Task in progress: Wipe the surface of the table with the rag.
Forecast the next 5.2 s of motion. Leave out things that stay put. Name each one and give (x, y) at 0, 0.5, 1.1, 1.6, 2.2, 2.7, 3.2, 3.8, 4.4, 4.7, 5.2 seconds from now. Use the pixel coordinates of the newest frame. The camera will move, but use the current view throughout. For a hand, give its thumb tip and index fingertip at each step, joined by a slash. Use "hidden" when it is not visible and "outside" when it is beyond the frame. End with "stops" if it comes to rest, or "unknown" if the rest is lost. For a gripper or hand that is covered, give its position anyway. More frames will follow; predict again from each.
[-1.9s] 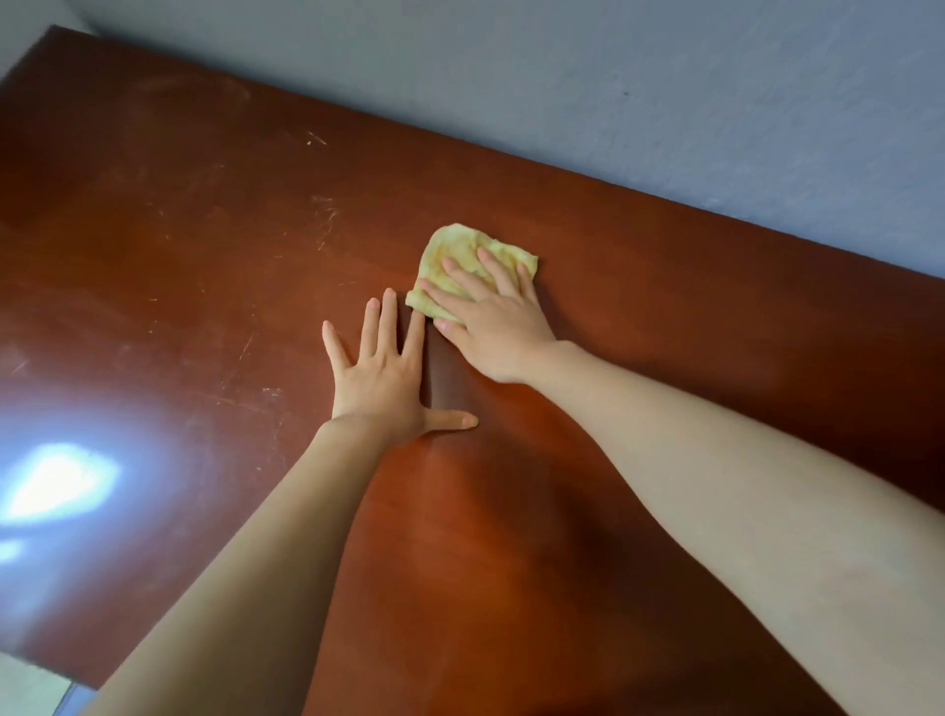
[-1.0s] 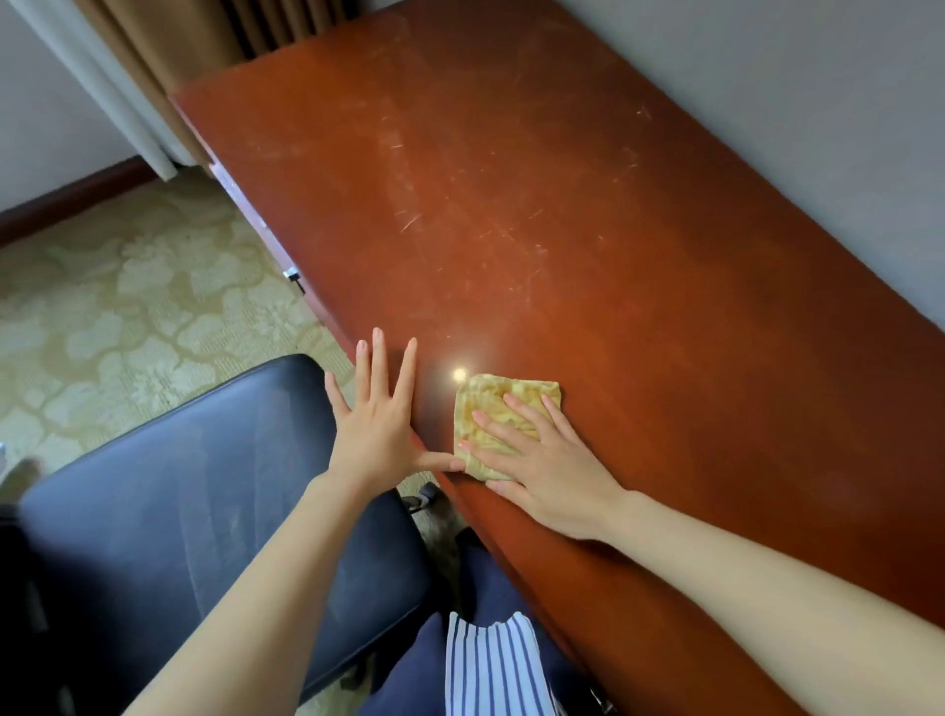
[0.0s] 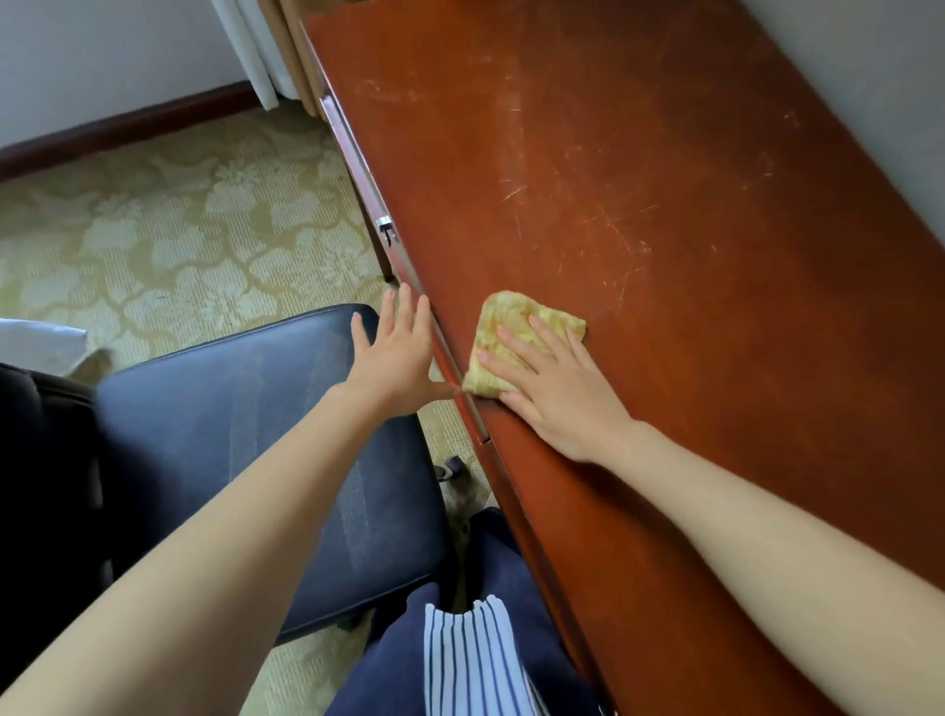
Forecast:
yellow rag: (518, 343) (575, 395) (640, 256) (559, 424) (514, 236) (513, 283) (555, 384) (616, 191) (511, 304) (533, 370) (725, 221)
left hand: (465, 386)/(416, 288) (501, 395)/(430, 278) (502, 392)/(428, 275) (500, 387)/(433, 271) (462, 362)/(438, 271) (460, 367)/(436, 271) (488, 318)/(447, 228) (471, 319)/(425, 196) stops
right hand: (500, 389)/(477, 347) (585, 434)/(552, 398) (597, 285)/(600, 248) (548, 482)/(519, 437) (510, 274)/(483, 242) (494, 335)/(475, 300) (569, 429)/(536, 405) (587, 208)/(578, 180) (489, 348)/(474, 314) (551, 406)/(524, 385) (691, 231)/(692, 205)

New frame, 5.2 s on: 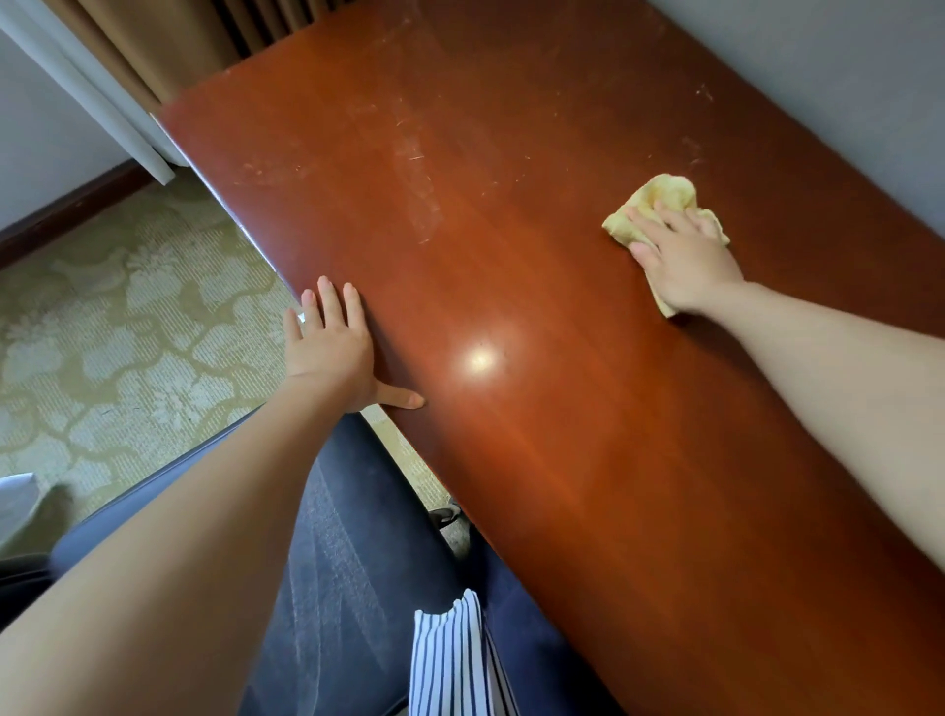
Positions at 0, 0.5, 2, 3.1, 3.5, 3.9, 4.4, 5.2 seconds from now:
yellow rag: (664, 224) (597, 313) (651, 261) (837, 209) (651, 295) (698, 182) (733, 78) (686, 228)
left hand: (425, 402)/(344, 279) (431, 399)/(346, 277) (589, 335)/(554, 200) (615, 311)/(569, 185) (621, 312)/(564, 188) stops
right hand: (633, 243)/(627, 212) (577, 365)/(557, 328) (634, 306)/(606, 275) (780, 237)/(782, 204) (656, 340)/(624, 308) (690, 217)/(670, 182) (695, 94)/(699, 66) (693, 275)/(659, 242)

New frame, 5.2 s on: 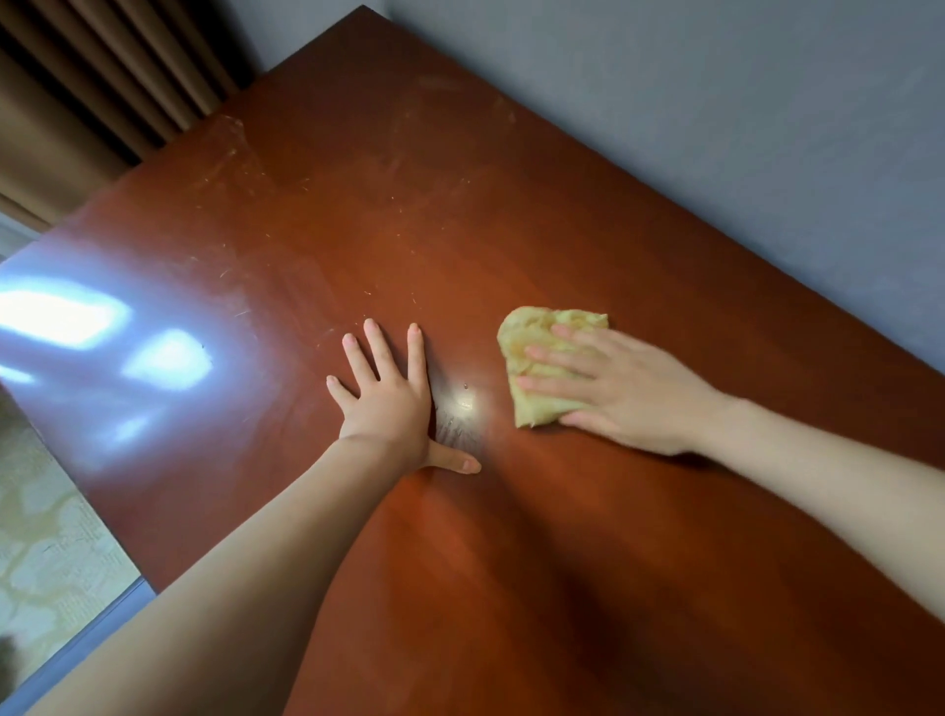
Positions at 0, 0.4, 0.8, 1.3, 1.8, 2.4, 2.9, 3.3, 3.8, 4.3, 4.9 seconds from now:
yellow rag: (548, 357) (632, 189) (557, 232) (595, 467) (703, 241) (556, 365) (451, 642) outside (221, 566) (89, 329) (207, 526)
left hand: (483, 468)/(408, 325) (484, 465)/(407, 323) (480, 465)/(406, 323) (478, 467)/(407, 323) (481, 463)/(411, 320) (436, 504)/(390, 379) outside/(246, 619) outside/(132, 684) (178, 645)/(68, 529) (137, 568)/(17, 486) (132, 546)/(28, 444)
right hand: (560, 416)/(523, 374) (597, 218)/(593, 183) (524, 273)/(510, 236) (621, 528)/(576, 486) (668, 276)/(657, 238) (517, 404)/(508, 355) outside/(398, 643) outside (246, 614)/(192, 583) (71, 374)/(51, 341) (237, 563)/(201, 555)

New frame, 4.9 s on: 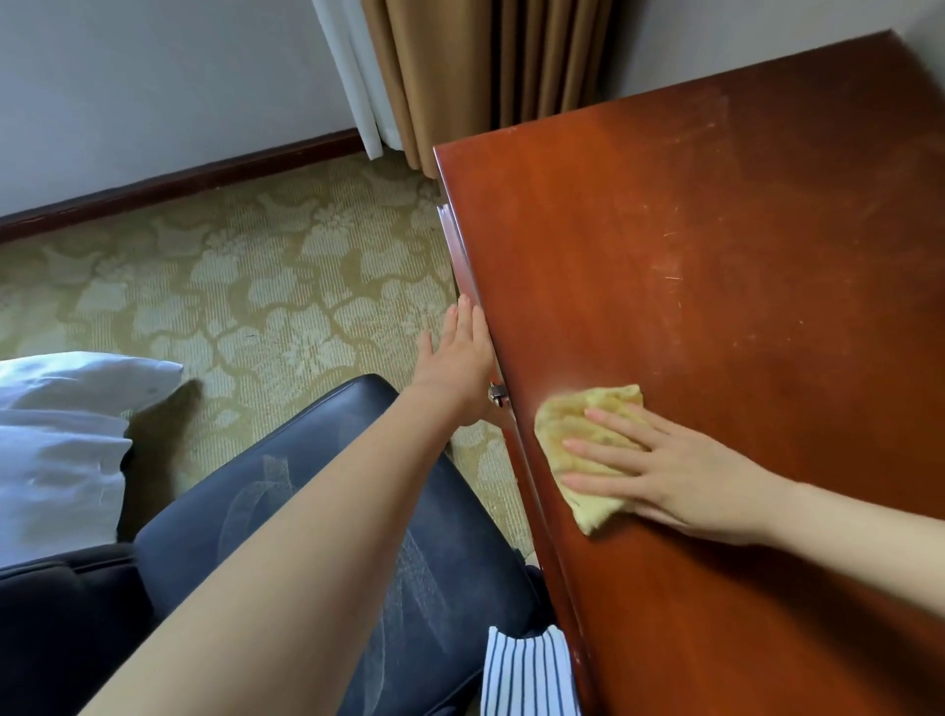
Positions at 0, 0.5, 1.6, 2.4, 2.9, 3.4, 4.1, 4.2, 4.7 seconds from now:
yellow rag: (589, 446) (581, 233) (565, 279) (645, 535) (596, 386) (628, 601) outside (943, 533) (744, 554)
left hand: (512, 422)/(471, 297) (533, 388)/(482, 255) (532, 390)/(483, 255) (557, 442)/(530, 368) (522, 536)/(502, 459) (556, 605)/(526, 479) (682, 634)/(619, 458) (682, 633)/(620, 457) (664, 622)/(618, 456)
right hand: (614, 494)/(567, 464) (578, 273)/(548, 237) (552, 330)/(531, 292) (658, 591)/(613, 540) (559, 418)/(546, 377) (595, 653)/(582, 600) (880, 557)/(897, 510) (866, 521)/(883, 475) (695, 599)/(685, 531)

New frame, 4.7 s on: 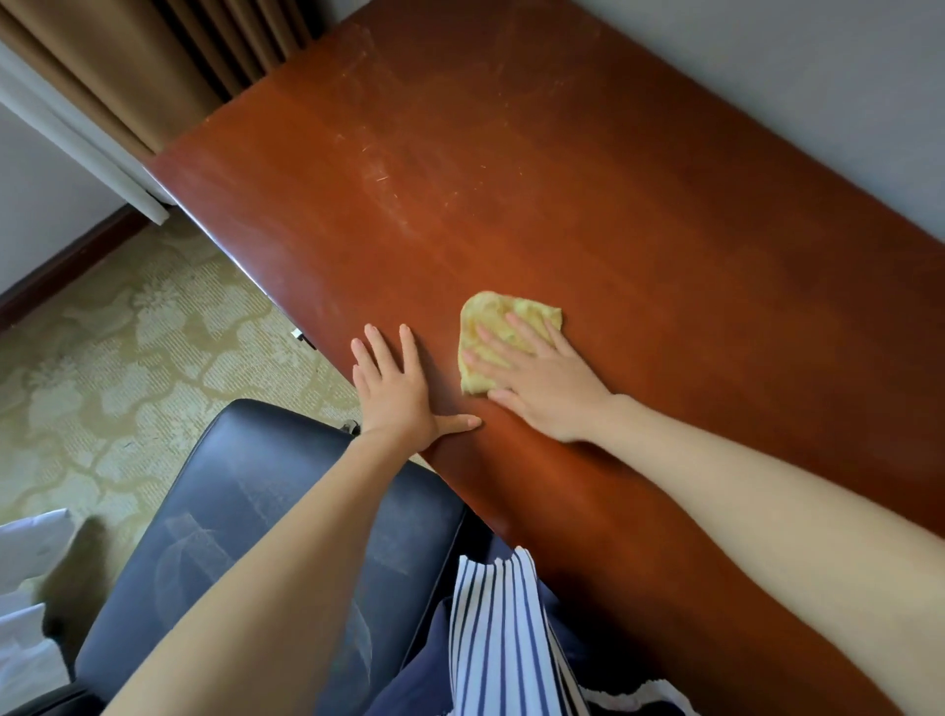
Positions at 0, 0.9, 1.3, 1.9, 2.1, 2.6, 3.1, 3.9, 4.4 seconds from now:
yellow rag: (505, 338) (735, 210) (707, 150) (591, 338) (662, 282) (738, 129) (592, 167) (706, 125) (566, 119)
left hand: (482, 417)/(396, 322) (537, 268)/(518, 230) (529, 257)/(518, 215) stops
right hand: (489, 387)/(465, 347) (699, 216)/(696, 190) (659, 175)/(661, 147) (612, 376)/(581, 358) (673, 313)/(647, 288) (695, 130)/(704, 111) (569, 209)/(551, 186) (673, 147)/(668, 122) (535, 148)/(525, 123)

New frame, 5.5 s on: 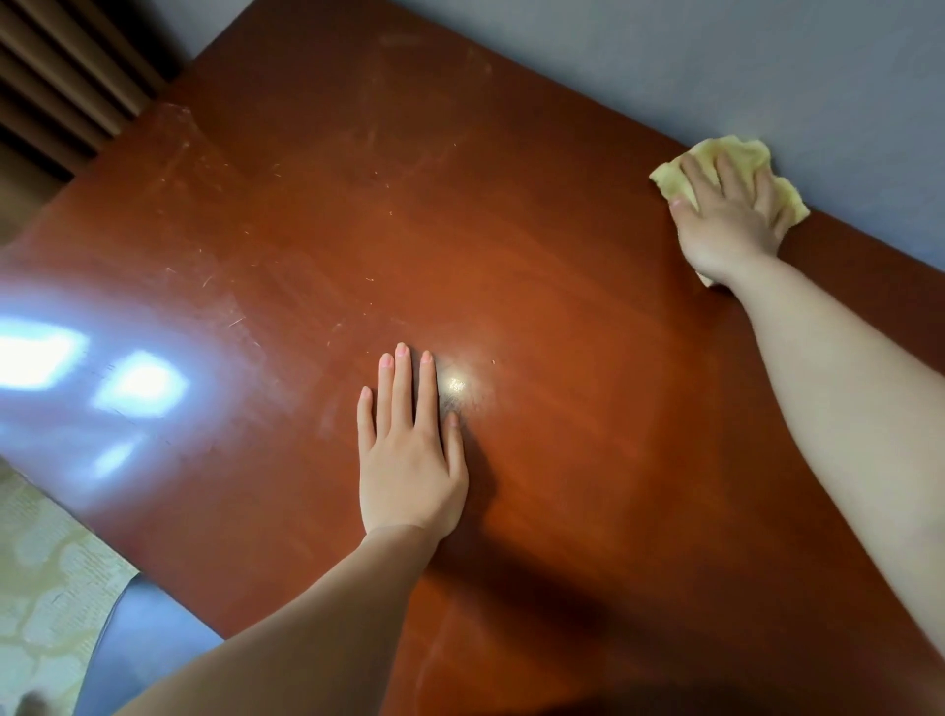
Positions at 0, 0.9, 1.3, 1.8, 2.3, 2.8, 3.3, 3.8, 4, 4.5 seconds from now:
yellow rag: (729, 189) (678, 354) (781, 215) (628, 313) (552, 384) (589, 160) (487, 255) (480, 502) (460, 458) (402, 205)
left hand: (447, 409)/(420, 347) (447, 410)/(418, 348) (446, 409)/(419, 347) (444, 411)/(417, 346) (444, 410)/(418, 346) (443, 410)/(415, 346) (443, 407)/(416, 347) (357, 454)/(348, 401) (240, 452)/(209, 398) (199, 437)/(153, 390)
right hand: (675, 200)/(680, 165) (654, 403)/(633, 358) (732, 223)/(741, 185) (588, 374)/(566, 328) (567, 439)/(524, 406) (549, 190)/(543, 155) (459, 305)/(436, 264) (498, 575)/(450, 543) (475, 501)/(427, 470) (362, 236)/(360, 199)

